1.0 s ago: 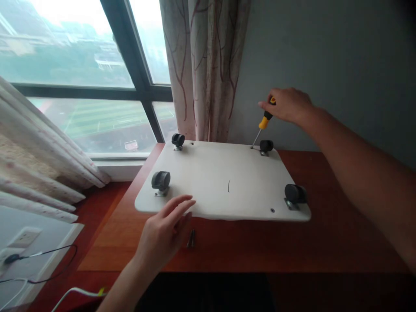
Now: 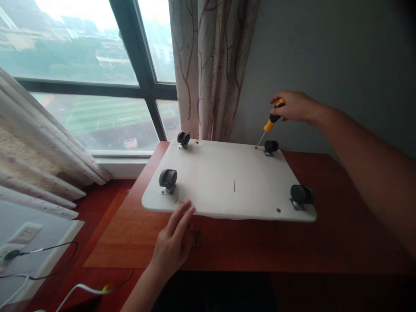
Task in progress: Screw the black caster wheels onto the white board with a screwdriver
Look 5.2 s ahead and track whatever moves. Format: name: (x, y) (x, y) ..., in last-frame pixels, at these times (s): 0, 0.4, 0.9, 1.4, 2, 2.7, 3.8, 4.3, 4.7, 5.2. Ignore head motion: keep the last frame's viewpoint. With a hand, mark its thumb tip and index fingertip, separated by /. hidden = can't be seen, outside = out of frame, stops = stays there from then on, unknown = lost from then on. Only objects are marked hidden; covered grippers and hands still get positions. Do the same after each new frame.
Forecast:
yellow and black screwdriver: (271, 122) (269, 122) (270, 122) (275, 123) (273, 123) (271, 122) (272, 122) (281, 124) (279, 233) (260, 255)
left hand: (187, 227)/(194, 209) (186, 227)/(194, 209) (187, 227)/(194, 209) (186, 228)/(194, 210) (186, 227)/(194, 209) (186, 228)/(194, 209) (187, 228)/(194, 209) (181, 236)/(191, 224) (193, 246)/(202, 238) (215, 257)/(219, 239)
right hand: (270, 113)/(270, 105) (268, 114)/(264, 108) (269, 114)/(267, 111) (272, 112)/(278, 107) (274, 111)/(272, 107) (266, 112)/(277, 105) (265, 107)/(282, 108) (284, 108)/(291, 98) (291, 230)/(290, 217) (268, 262)/(268, 246)

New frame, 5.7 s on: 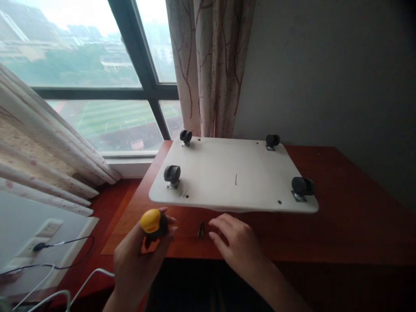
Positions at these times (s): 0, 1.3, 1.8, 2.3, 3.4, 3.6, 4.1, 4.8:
yellow and black screwdriver: (153, 225) (151, 235) (153, 228) (111, 187) (145, 170) (147, 169) (160, 160) (166, 158)
long dark metal screw: (203, 229) (185, 198) (185, 197) (185, 197) (188, 196) stops
left hand: (171, 228)/(165, 214) (167, 233)/(162, 220) (168, 229)/(163, 216) (133, 187)/(75, 159) (164, 173)/(122, 144) (168, 172)/(128, 141) (167, 158)/(161, 135) (158, 154)/(145, 125)
right hand: (213, 235)/(206, 230) (185, 198)/(186, 198) (204, 201)/(199, 200) (260, 229)/(255, 226) (256, 229)/(248, 225) (256, 229)/(248, 225) (259, 229)/(258, 210) (257, 223)/(259, 202)

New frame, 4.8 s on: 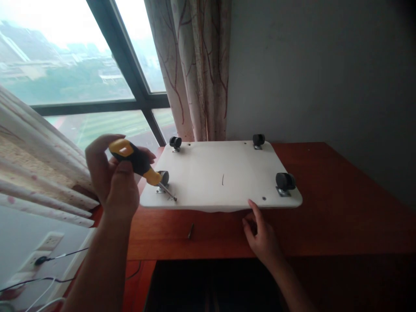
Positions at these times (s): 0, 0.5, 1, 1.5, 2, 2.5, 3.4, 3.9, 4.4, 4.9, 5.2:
yellow and black screwdriver: (142, 166) (144, 168) (146, 170) (149, 172) (147, 168) (145, 168) (145, 168) (144, 168) (145, 170) stops
left hand: (134, 163)/(120, 138) (139, 164)/(127, 140) (156, 157)/(137, 145) (151, 158)/(131, 143) (143, 161)/(124, 143) (144, 161)/(121, 140) (147, 165)/(123, 144) (133, 164)/(121, 143) (140, 164)/(127, 144) (154, 164)/(137, 149) (143, 160)/(129, 142)

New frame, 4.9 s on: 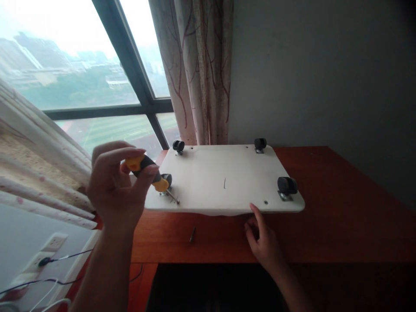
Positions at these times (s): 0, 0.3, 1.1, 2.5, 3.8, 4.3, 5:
left hand: (159, 167)/(144, 152) (149, 163)/(137, 146) (150, 160)/(138, 145) (157, 168)/(139, 151) (164, 171)/(141, 150) (163, 168)/(145, 148) (146, 168)/(137, 147)

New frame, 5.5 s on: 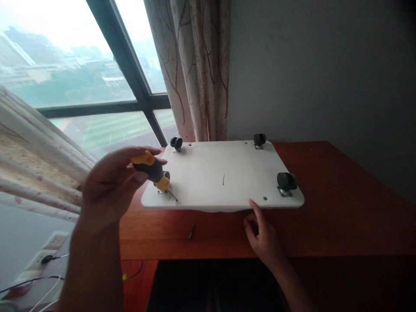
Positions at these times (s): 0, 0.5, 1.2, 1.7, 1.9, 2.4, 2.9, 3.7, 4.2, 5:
yellow and black screwdriver: (155, 173) (156, 168) (152, 170) (132, 166) (131, 166) (139, 148) (147, 139) (169, 111) (174, 112) (178, 114)
long dark metal screw: (192, 231) (192, 231) (192, 231) (187, 211) (185, 204) (188, 143) stops
left hand: (151, 174)/(143, 151) (163, 173)/(145, 141) (159, 176)/(141, 143) (138, 167)/(104, 135) (142, 167)/(108, 137) (149, 150)/(123, 122) (156, 140)/(135, 115) (172, 108)/(160, 90) (174, 108)/(163, 94) (183, 111)/(175, 97)
right hand: (248, 223)/(249, 201) (248, 223)/(249, 202) (212, 242)/(204, 234) (192, 244)/(186, 249) (192, 203)/(188, 204) (191, 142)/(189, 141) (192, 144)/(190, 142) (244, 226)/(253, 204) stops

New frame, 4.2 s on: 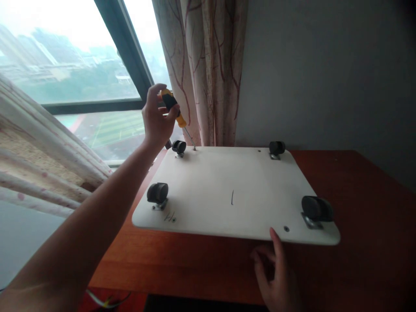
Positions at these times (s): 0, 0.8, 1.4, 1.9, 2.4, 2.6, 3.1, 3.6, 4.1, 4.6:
yellow and black screwdriver: (176, 113) (181, 114) (184, 113) stops
left hand: (176, 107)/(164, 90) (187, 111)/(178, 94) (185, 103)/(185, 91) unknown

